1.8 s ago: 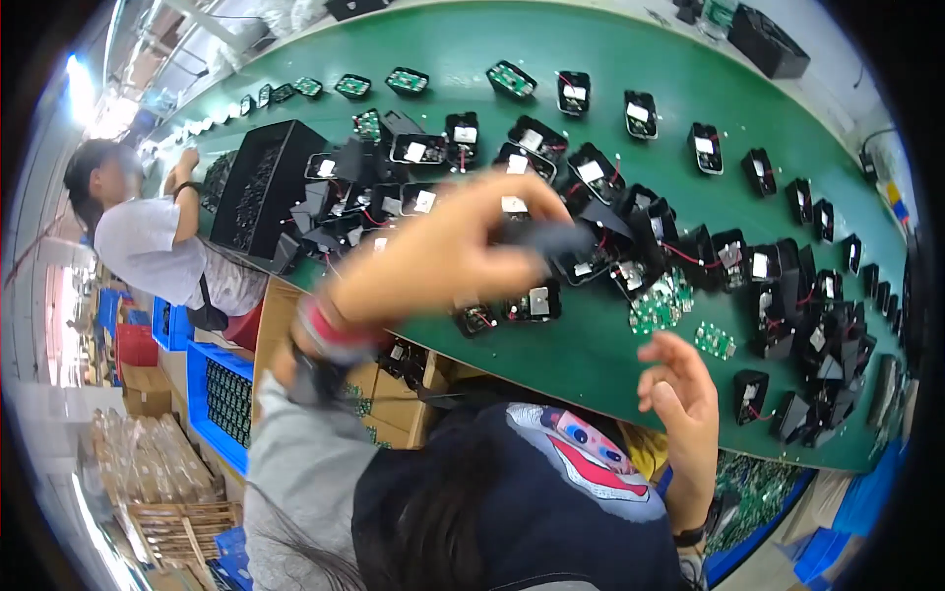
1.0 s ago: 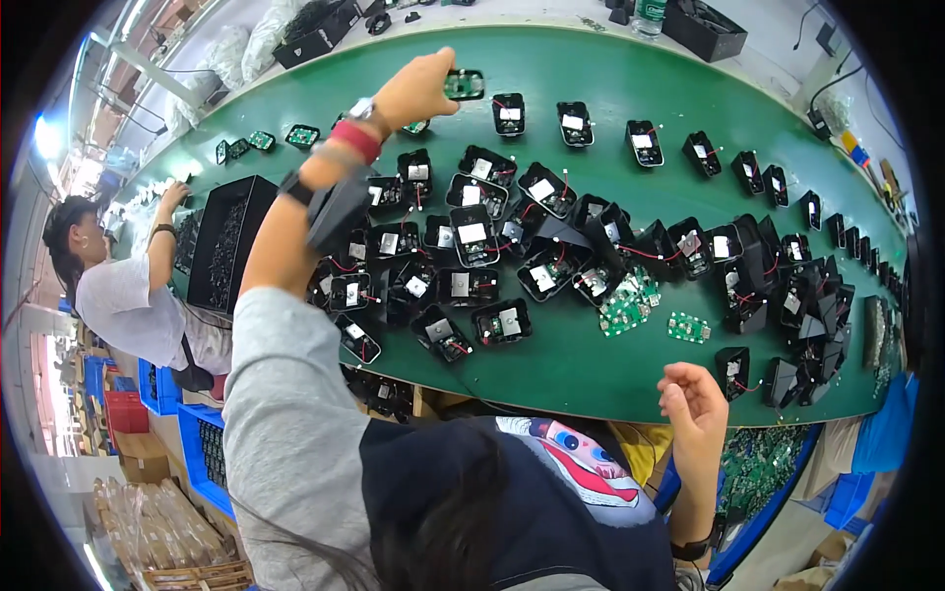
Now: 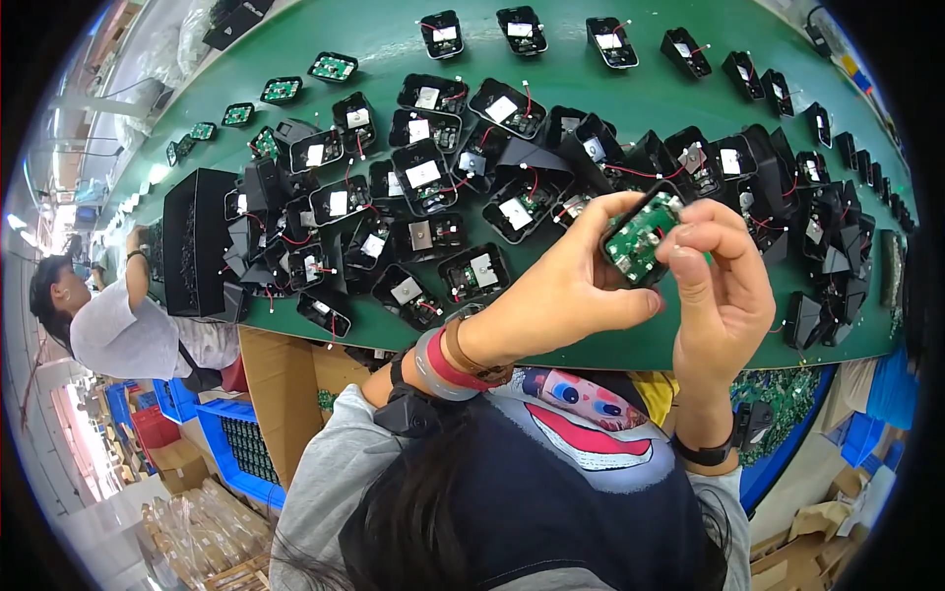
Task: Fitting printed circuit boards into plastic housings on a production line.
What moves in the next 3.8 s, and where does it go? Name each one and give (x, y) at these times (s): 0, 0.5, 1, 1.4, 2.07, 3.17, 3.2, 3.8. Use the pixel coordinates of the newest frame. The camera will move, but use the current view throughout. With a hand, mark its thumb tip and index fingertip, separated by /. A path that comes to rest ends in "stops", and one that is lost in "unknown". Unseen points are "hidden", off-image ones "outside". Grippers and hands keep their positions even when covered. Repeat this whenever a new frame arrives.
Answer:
black housing with fitted green board: (644, 236) (661, 249) (652, 261) (650, 264) (651, 269) (632, 294) (633, 295) (575, 274)
left hand: (661, 298)/(649, 213) (672, 293)/(660, 245) (660, 318)/(655, 228) (662, 323)/(656, 216) (644, 320)/(652, 236) (636, 316)/(661, 247) (636, 318)/(662, 248) (568, 286)/(590, 219)
right hand: (677, 257)/(678, 236) (688, 278)/(694, 257) (676, 282)/(688, 268) (689, 280)/(726, 265) (679, 284)/(689, 268) (649, 308)/(684, 271) (649, 308)/(684, 272) (673, 293)/(680, 272)

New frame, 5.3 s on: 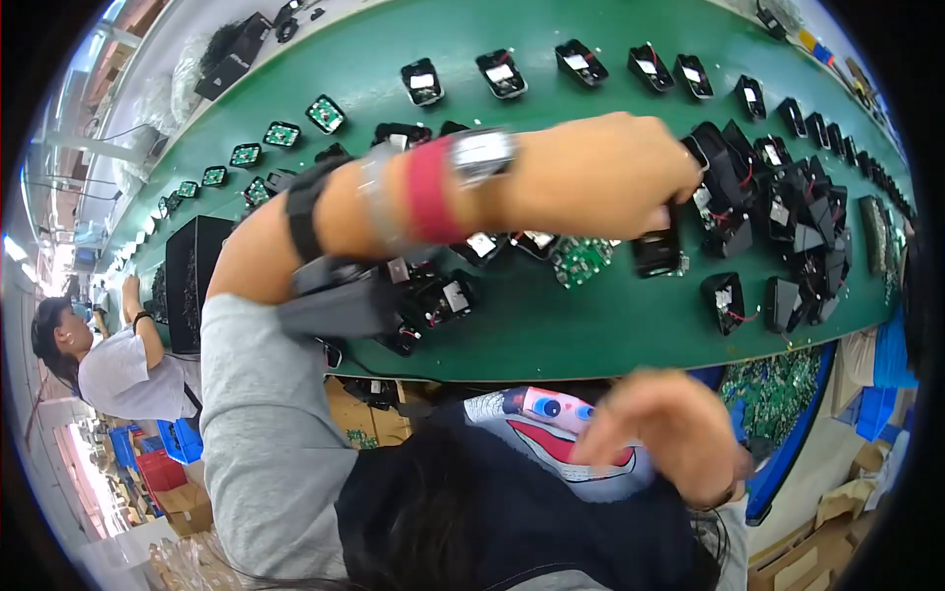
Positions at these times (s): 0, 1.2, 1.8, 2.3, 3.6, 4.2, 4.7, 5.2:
black housing with red wire: (421, 81) (421, 81) (428, 86) (554, 188) (601, 301) (597, 298) (592, 331) (596, 345)
green circuit board: (666, 256) (666, 256) (671, 277) (688, 263) (616, 278) (602, 274) (612, 285) (621, 296)
left hand: (666, 219)/(674, 202) (410, 87)/(435, 43) (438, 89)/(449, 64) (522, 164)/(544, 146) (604, 283)/(625, 262) (601, 290)/(611, 223) (601, 286)/(625, 250) (611, 264)/(645, 258)
right hand: (721, 439)/(631, 412) (667, 360)/(665, 347) (665, 295)/(673, 268) (690, 263)/(699, 210) (631, 298)/(635, 254) (627, 282)/(635, 255) (630, 270)/(626, 250) (643, 294)/(648, 289)

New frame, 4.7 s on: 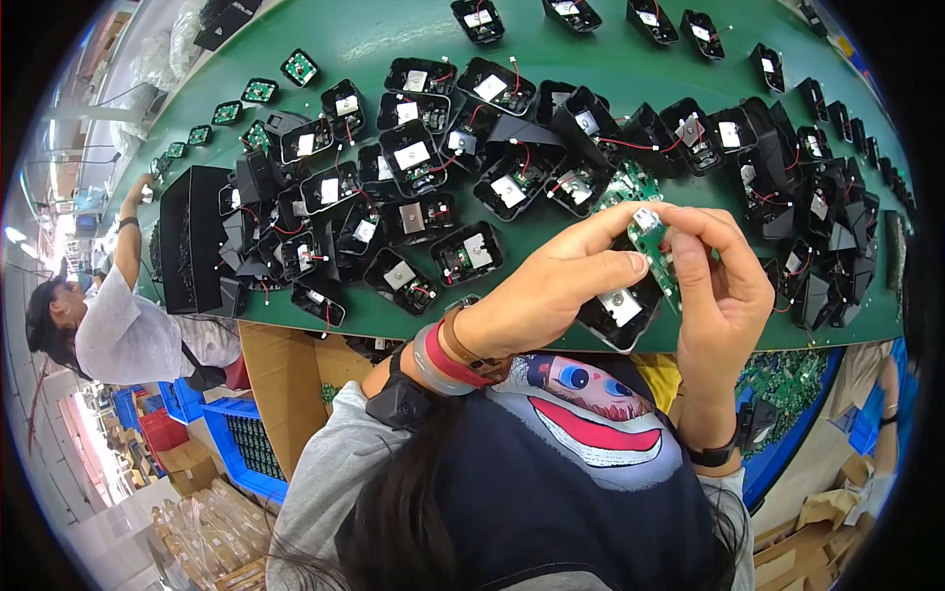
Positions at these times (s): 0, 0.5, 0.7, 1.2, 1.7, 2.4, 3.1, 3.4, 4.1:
black housing with red wire: (620, 303) (623, 317) (623, 318) (620, 323) (621, 323) (615, 318) (640, 294) (639, 281) (642, 267)
green circuit board: (657, 257) (669, 271) (668, 272) (669, 276) (669, 277) (648, 257) (668, 236) (681, 251) (652, 265)
left hand: (644, 256)/(667, 217) (659, 233)/(689, 230) (662, 230)/(692, 233) (670, 243)/(691, 242) (667, 248)/(680, 247) (635, 212)/(660, 219) (636, 224)/(667, 234) (642, 233)/(674, 220) (649, 272)/(663, 210)
right hand: (676, 242)/(672, 218) (689, 270)/(695, 265) (684, 280)/(697, 275) (683, 292)/(703, 275) (687, 287)/(702, 263) (671, 244)/(645, 229) (687, 213)/(677, 202) (704, 232)/(693, 211) (671, 250)/(684, 214)

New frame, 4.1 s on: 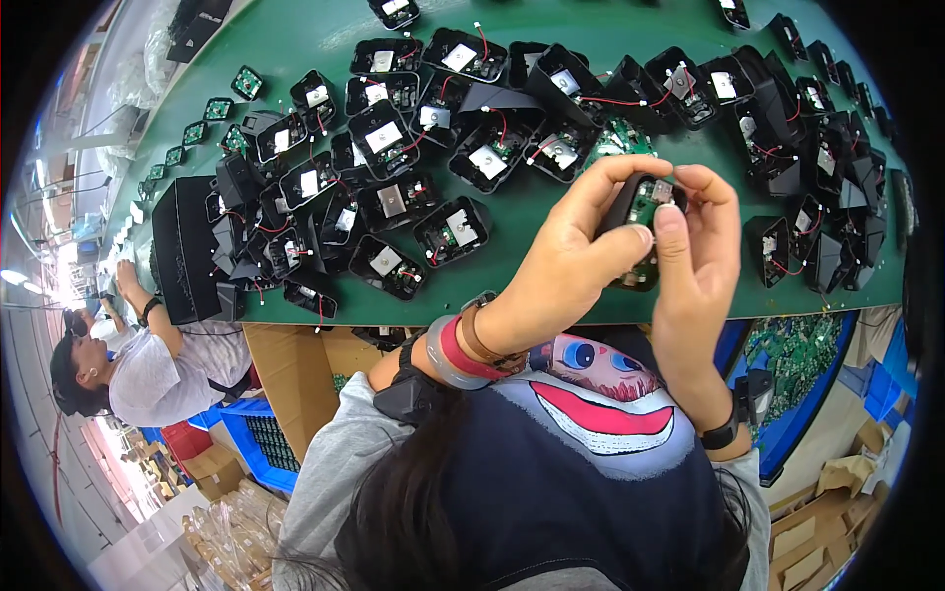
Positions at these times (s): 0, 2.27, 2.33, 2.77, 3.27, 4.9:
black housing with red wire: (638, 229) (273, 76) stops
green circuit board: (648, 226) (273, 75) stops
black housing with red wire: (394, 10) hidden (214, 322) (428, 373) (354, 361) (354, 361)
black housing with red wire: hidden outside outside (367, 8) (369, 371) hidden
black housing with red wire: (734, 10) (734, 10) (734, 10) (734, 10) (734, 10) outside
left hand: (643, 234)/(655, 166) (297, 298)/(285, 290) (216, 334)/(215, 333) (422, 362)/(411, 359) (351, 374)/(361, 349) (185, 334)/(232, 190)
right hand: (666, 208)/(677, 168) outside outside (402, 38)/outside (414, 424)/(367, 402) outside

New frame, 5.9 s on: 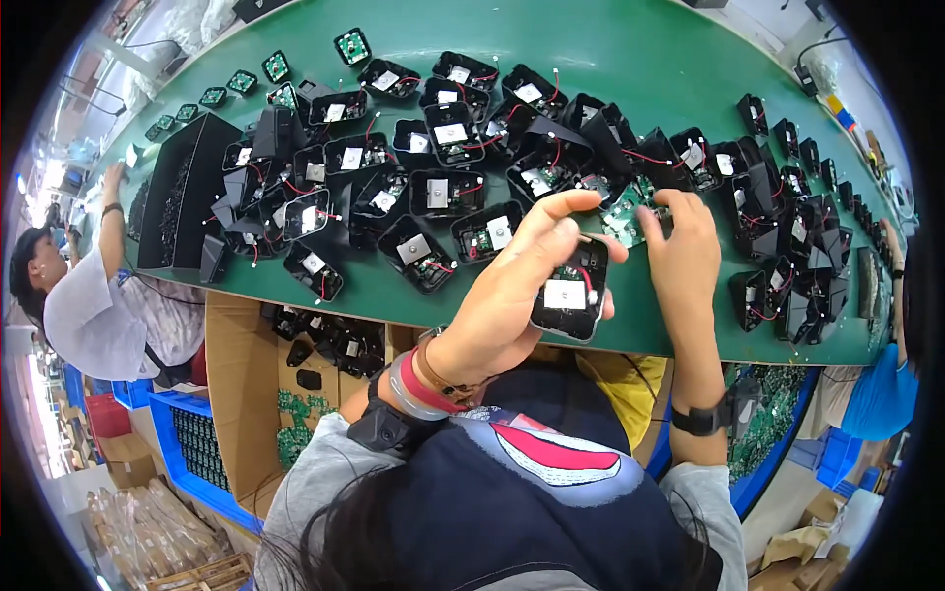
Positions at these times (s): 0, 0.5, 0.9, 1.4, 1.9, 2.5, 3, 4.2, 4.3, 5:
black housing with red wire: (570, 288) (566, 291) (568, 294) (579, 334) (580, 324) (588, 343) (571, 339) (569, 357) (570, 358) (592, 292)
green circuit board: (626, 222) (700, 287) (624, 307) (644, 315) (633, 300) (599, 285) (613, 314) (604, 324) (603, 324) (620, 277)
left hand: (569, 227)/(600, 211) (589, 268)/(601, 260) (612, 288)/(608, 286) (606, 310)/(617, 303) (594, 282)/(611, 293) (601, 278)/(633, 273) (583, 258)/(626, 278) (618, 283)/(642, 284) (616, 279)/(641, 280) (597, 258)/(616, 243)
right hand: (652, 215)/(666, 201) (700, 285)/(707, 272) (630, 293)/(643, 279) (637, 298)/(654, 277) (636, 320)/(636, 292) (618, 280)/(626, 268) (618, 304)/(622, 295) (622, 314)/(631, 300) (622, 312)/(628, 295) (630, 270)/(637, 235)

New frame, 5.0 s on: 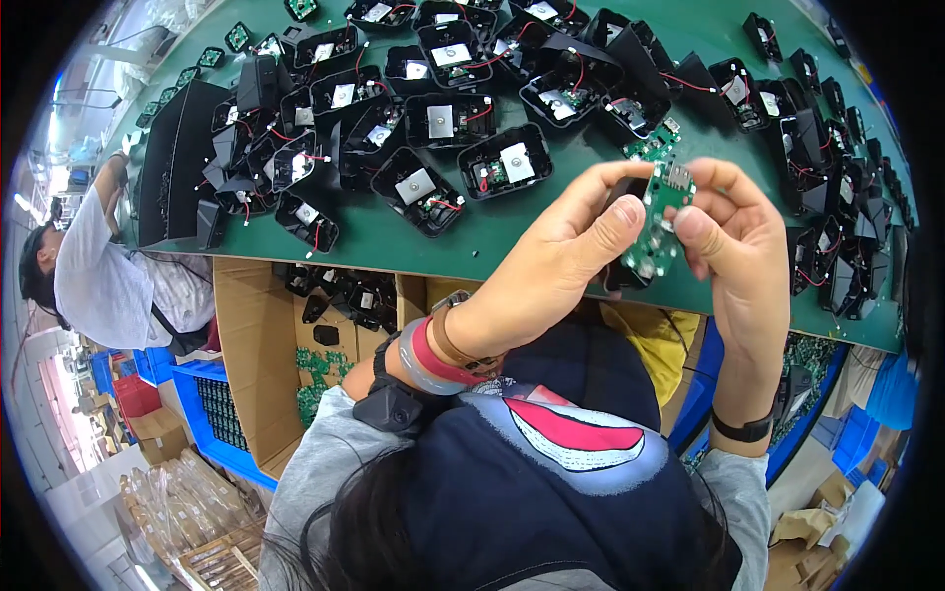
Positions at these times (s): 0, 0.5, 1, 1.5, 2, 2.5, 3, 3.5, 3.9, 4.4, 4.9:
black housing with red wire: (628, 236) (627, 235) (635, 251) (630, 251) (638, 256) (639, 226) (594, 77) outside stops
green circuit board: (659, 222) (645, 232) (642, 250) (633, 250) (638, 253) (638, 222) (598, 80) outside stops
black housing with red wire: (762, 37) (762, 37) (762, 37) (762, 37) (762, 37) (762, 37) (762, 37) (751, 31) (748, 29) (537, 169) (589, 222)
green circuit board: hidden hidden hidden (667, 179) (667, 179) (667, 179) (667, 179) (667, 179) (667, 179) (667, 179) (722, 218)
left hand: (636, 194)/(656, 180) (648, 252)/(659, 168) (653, 262)/(656, 191) (646, 236)/(658, 196) (637, 275)/(656, 200) (637, 256)/(649, 163) (593, 148)/(512, 33) (614, 268)/(643, 216) (649, 308)/(682, 272) (555, 164)/(541, 106) (622, 197)/(625, 155)
right hand: (676, 212)/(681, 171) (664, 233)/(679, 188) (654, 238)/(654, 194) (652, 257)/(666, 183) (646, 277)/(672, 187) (647, 256)/(670, 176) (639, 88)/(617, 44) outside (746, 38)/(741, 3) (714, 213)/(727, 148) (722, 237)/(719, 218)

